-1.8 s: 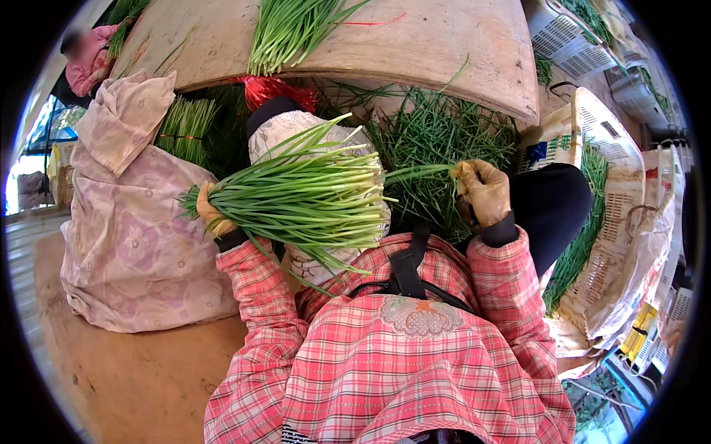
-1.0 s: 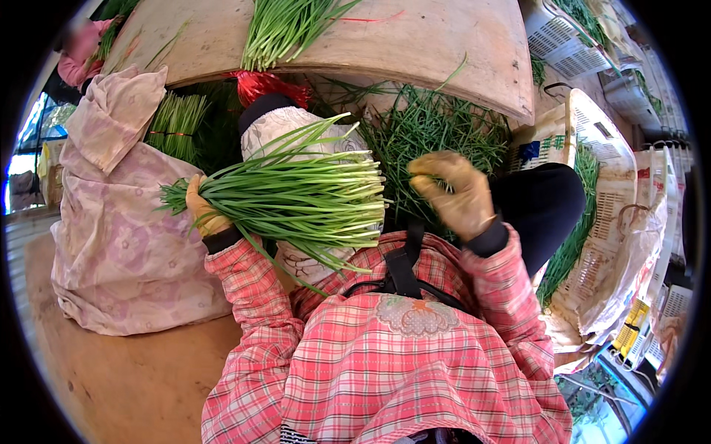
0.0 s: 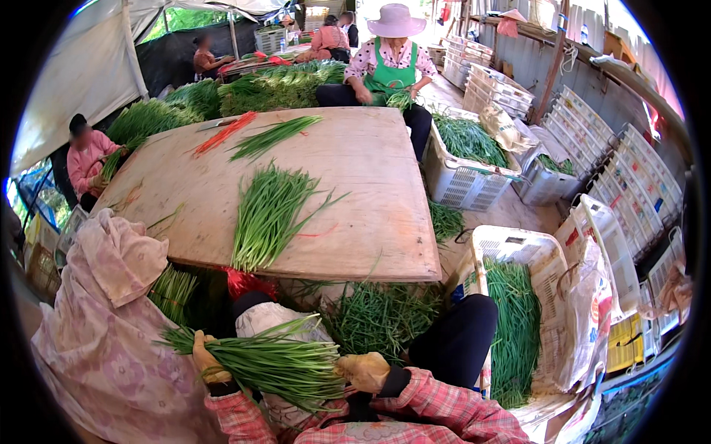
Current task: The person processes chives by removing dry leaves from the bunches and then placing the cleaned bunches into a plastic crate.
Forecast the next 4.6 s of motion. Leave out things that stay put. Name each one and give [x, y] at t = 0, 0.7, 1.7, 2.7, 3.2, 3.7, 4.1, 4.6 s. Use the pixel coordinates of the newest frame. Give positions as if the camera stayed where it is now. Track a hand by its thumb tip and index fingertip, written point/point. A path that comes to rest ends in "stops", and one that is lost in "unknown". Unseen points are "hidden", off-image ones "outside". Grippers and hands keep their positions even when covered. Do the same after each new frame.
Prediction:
bunch of green chives: [267, 364] [269, 358] [267, 355] [248, 337] [257, 332] [266, 334] [256, 331] [263, 343]
left hand: [197, 330]/[204, 343] [194, 336]/[202, 348] [200, 341]/[205, 346] [188, 314]/[193, 315] [188, 306]/[197, 306] [197, 304]/[206, 303] [190, 320]/[200, 320] [190, 332]/[196, 335]
right hand: [337, 374]/[336, 367] [365, 337]/[365, 342] [340, 367]/[335, 344] [324, 358]/[325, 359] [342, 343]/[344, 342] [356, 331]/[361, 336] [318, 361]/[323, 345] [379, 348]/[369, 342]

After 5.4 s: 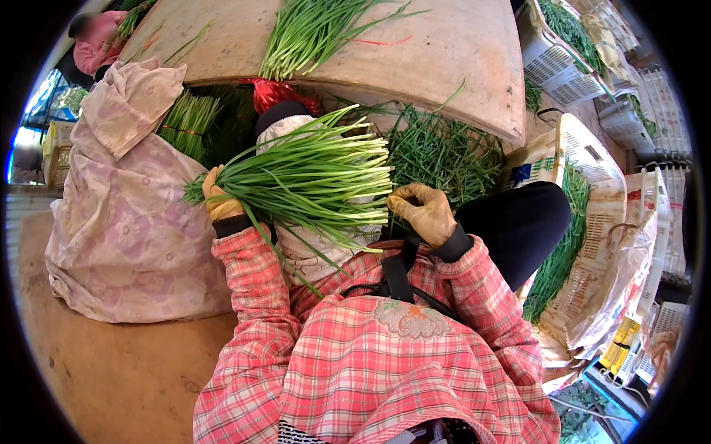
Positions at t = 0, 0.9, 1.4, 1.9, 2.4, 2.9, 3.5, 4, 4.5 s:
right hand: [393, 201]/[393, 199] [342, 240]/[338, 228] [414, 217]/[420, 204] [393, 212]/[396, 207] [366, 231]/[368, 222] [406, 200]/[411, 193] [374, 189]/[370, 171] [379, 210]/[374, 194] [343, 272]/[339, 260]

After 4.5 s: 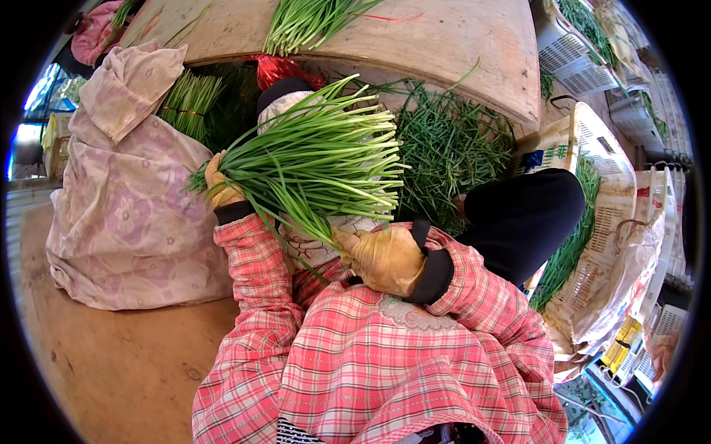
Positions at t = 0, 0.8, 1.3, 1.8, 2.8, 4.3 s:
right hand: [349, 257]/[346, 244] [362, 169]/[361, 174] [450, 170]/[453, 169] [407, 201]/[409, 191] [426, 157]/[418, 153] [426, 190]/[430, 188]

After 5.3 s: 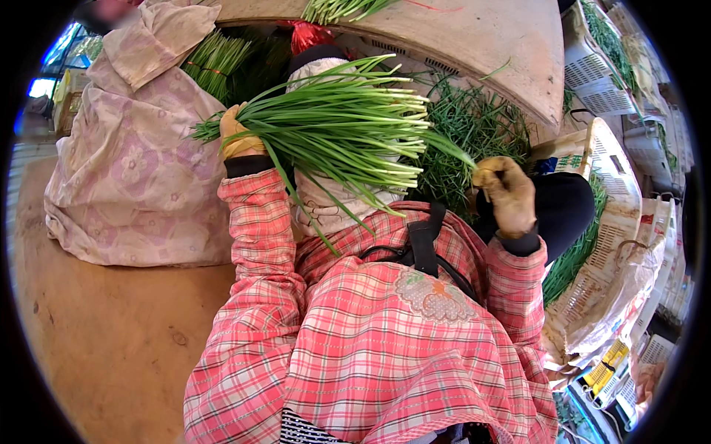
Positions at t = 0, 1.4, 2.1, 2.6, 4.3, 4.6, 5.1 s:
bunch of green chives: [329, 124] [332, 122] [330, 123] [331, 124] [322, 158] stops
left hand: [238, 104]/[247, 105] [247, 92]/[247, 97] [244, 96]/[247, 96] [246, 103]/[247, 109] [233, 101]/[234, 125] [229, 98]/[231, 123] [235, 102]/[232, 126]
right hand: [484, 172]/[482, 172] [327, 235]/[336, 229] [372, 226]/[377, 220] [522, 190]/[530, 178] [458, 194]/[451, 178] [379, 174]/[385, 164] [460, 165]/[458, 161]

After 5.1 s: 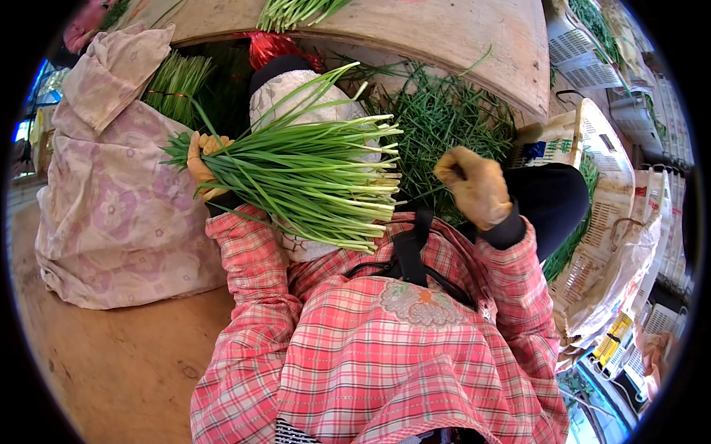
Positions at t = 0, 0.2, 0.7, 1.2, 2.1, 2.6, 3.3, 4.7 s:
right hand: [443, 171]/[441, 167] [414, 183]/[422, 163] [367, 185]/[367, 179] [432, 193]/[440, 191] [395, 156]/[403, 141] [404, 165]/[400, 149] [402, 126]/[402, 122] [396, 133]/[401, 136]

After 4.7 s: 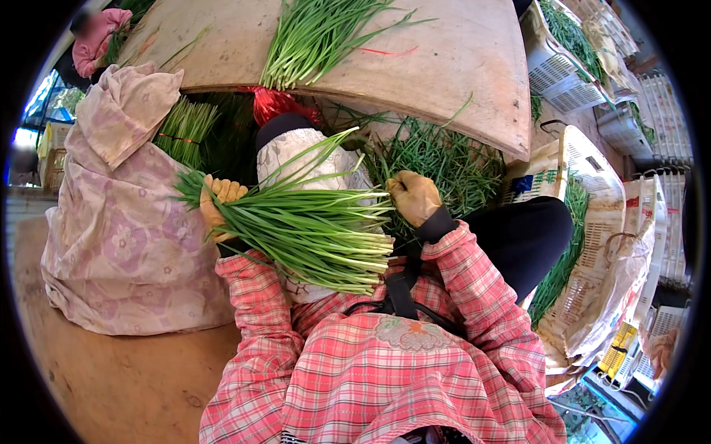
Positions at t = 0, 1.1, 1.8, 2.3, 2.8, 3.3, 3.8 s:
bunch of green chives: [298, 225] [299, 226] [295, 222] [296, 225] [269, 205] [330, 149] [381, 139]
left hand: [210, 172]/[213, 198] [211, 174]/[215, 198] [210, 175]/[218, 186] [213, 173]/[220, 186] [214, 151]/[226, 151] [220, 85]/[248, 73] [384, 235]/[381, 197]
right hand: [391, 183]/[395, 185] [418, 203]/[416, 195] [360, 231]/[371, 221] [316, 195]/[325, 172] [320, 254]/[323, 191] [385, 223]/[363, 197] [403, 207]/[385, 182]

